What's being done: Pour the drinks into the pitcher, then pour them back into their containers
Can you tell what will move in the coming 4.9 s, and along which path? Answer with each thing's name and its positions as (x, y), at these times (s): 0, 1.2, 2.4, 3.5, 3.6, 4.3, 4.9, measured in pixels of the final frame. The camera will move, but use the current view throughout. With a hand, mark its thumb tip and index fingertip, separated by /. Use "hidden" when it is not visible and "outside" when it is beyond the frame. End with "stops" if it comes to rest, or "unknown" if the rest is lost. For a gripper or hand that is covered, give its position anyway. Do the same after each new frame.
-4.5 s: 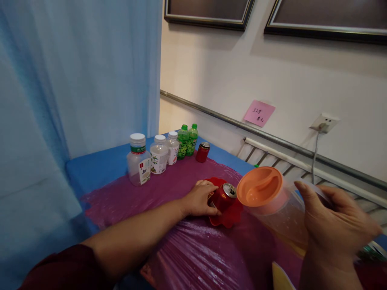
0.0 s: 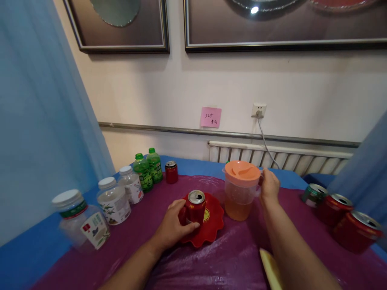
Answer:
red can with silver rim: (195, 208) (195, 205) (204, 192) (374, 243) (371, 243) (384, 260) (384, 260)
left hand: (199, 224)/(194, 204) (198, 221)/(195, 202) (195, 210)/(191, 190) (194, 202)/(192, 190) (194, 203)/(192, 190) (189, 212)/(190, 202) (184, 212)/(185, 199)
right hand: (264, 168)/(261, 174) (191, 214)/(197, 188) (194, 203)/(210, 173) (366, 236)/outside (371, 240)/outside (171, 199)/(172, 184) (167, 174)/(171, 163)

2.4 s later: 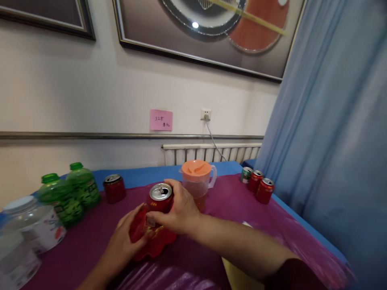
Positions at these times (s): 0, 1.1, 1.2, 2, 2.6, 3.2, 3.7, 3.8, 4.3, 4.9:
red can with silver rim: (160, 205) (277, 199) (276, 200) (281, 208) stops
red can with black rim: (114, 188) (114, 188) (114, 188) (114, 188) (110, 200) (147, 228) (146, 227) (146, 228) (145, 225) (145, 222)
left hand: (149, 228)/(143, 207) (147, 219)/(144, 207) (147, 221)/(144, 208) (141, 234)/(142, 222) (135, 237)/(136, 221) (141, 236)/(133, 210) (146, 232)/(139, 214) (146, 233)/(139, 214) (151, 235)/(146, 214) (148, 232)/(139, 214)
right hand: (145, 219)/(162, 182) (270, 196)/(283, 191) (272, 197)/(287, 191) (114, 227)/(114, 208) (106, 199)/(111, 184) (145, 232)/(145, 200) (135, 246)/(151, 201) (136, 243)/(151, 200) (148, 235)/(150, 198) (209, 170)/(211, 164)

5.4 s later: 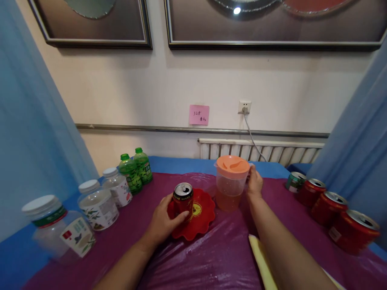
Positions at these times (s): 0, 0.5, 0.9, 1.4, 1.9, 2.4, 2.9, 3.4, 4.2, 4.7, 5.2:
clear pitcher with orange lid: (230, 183) (228, 184) (230, 190) (228, 199) (225, 204) stops
red can with black rim: (183, 201) (183, 203) (186, 206) (189, 212) (190, 214) (192, 215) stops
left hand: (186, 210)/(180, 194) (188, 212)/(182, 196) (191, 218)/(187, 197) (196, 227)/(192, 203) (198, 230)/(193, 208) (199, 232)/(192, 206) (199, 233)/(193, 207) (199, 234)/(193, 207) stops
right hand: (253, 165)/(247, 174) (247, 161)/(250, 175) (242, 159)/(249, 170) (237, 166)/(248, 175) (235, 170)/(247, 178) (232, 173)/(246, 179) (233, 174)/(246, 178) (233, 174)/(247, 178) (234, 175)/(248, 178) stops

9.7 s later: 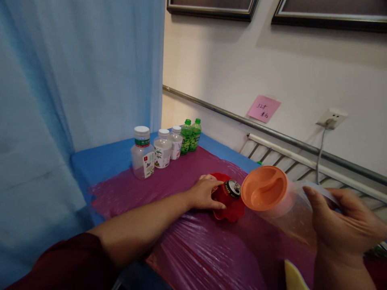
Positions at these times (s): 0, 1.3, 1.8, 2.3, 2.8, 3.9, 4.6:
clear pitcher with orange lid: (286, 205) (286, 206) (287, 206) (286, 206) (283, 206) (292, 194) (295, 195)
red can with black rim: (229, 193) (228, 194) (228, 193) (228, 193) (228, 192) (232, 181) (232, 181)
left hand: (226, 211)/(226, 188) (226, 211)/(227, 188) (226, 212)/(227, 188) (226, 211)/(227, 188) (226, 211)/(227, 187) (224, 193)/(223, 176) (225, 192)/(221, 176)
right hand: (302, 186)/(317, 195) (301, 186)/(316, 195) (301, 187)/(316, 194) (300, 186)/(316, 194) (299, 185)/(312, 195) (330, 190)/(306, 192) (358, 191)/(346, 195)

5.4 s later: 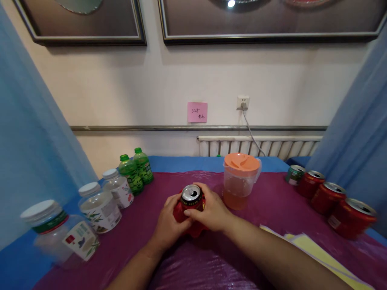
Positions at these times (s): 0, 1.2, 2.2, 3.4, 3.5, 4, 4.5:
red can with black rim: (191, 203) outside outside hidden hidden hidden hidden
left hand: (194, 213)/(187, 195) (191, 201)/(189, 188) (187, 207)/(188, 196) (177, 194)/(175, 190) (178, 197)/(177, 193) (74, 264)/(22, 256) (90, 234)/(69, 238)
right hand: (185, 215)/(191, 186) (379, 222)/outside (202, 244)/(192, 236) outside outside outside (196, 255)/(185, 251)

